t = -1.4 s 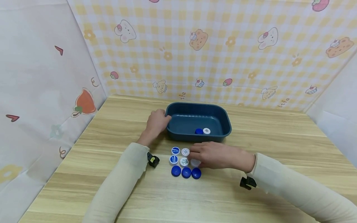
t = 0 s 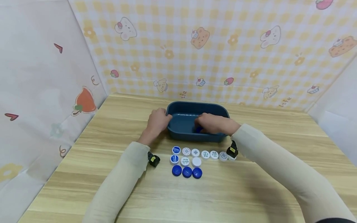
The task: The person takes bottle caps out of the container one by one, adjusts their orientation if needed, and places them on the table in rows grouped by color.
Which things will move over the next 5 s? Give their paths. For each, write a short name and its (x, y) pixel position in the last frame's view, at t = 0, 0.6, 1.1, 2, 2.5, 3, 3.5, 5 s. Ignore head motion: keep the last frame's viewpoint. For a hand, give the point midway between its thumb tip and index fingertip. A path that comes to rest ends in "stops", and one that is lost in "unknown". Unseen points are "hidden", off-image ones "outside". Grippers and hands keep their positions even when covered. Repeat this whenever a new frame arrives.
blue bottle cap: (199, 130) (208, 135) (210, 166) (207, 172) stops
white bottle cap with printed code: (208, 130) (208, 130) (208, 130) (208, 130) (208, 130) (208, 130) (207, 130) (212, 151)
right hand: (196, 131) (204, 139) (206, 169) (203, 175) (205, 144) (207, 129) (205, 130) (207, 155)

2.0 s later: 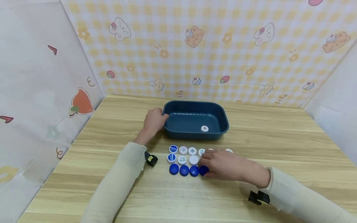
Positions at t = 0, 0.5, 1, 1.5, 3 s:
white bottle cap with printed code: (205, 129) (205, 129) (205, 129) (203, 129) (206, 149)
right hand: (199, 173) (201, 142) (203, 127) (201, 129) (203, 153)

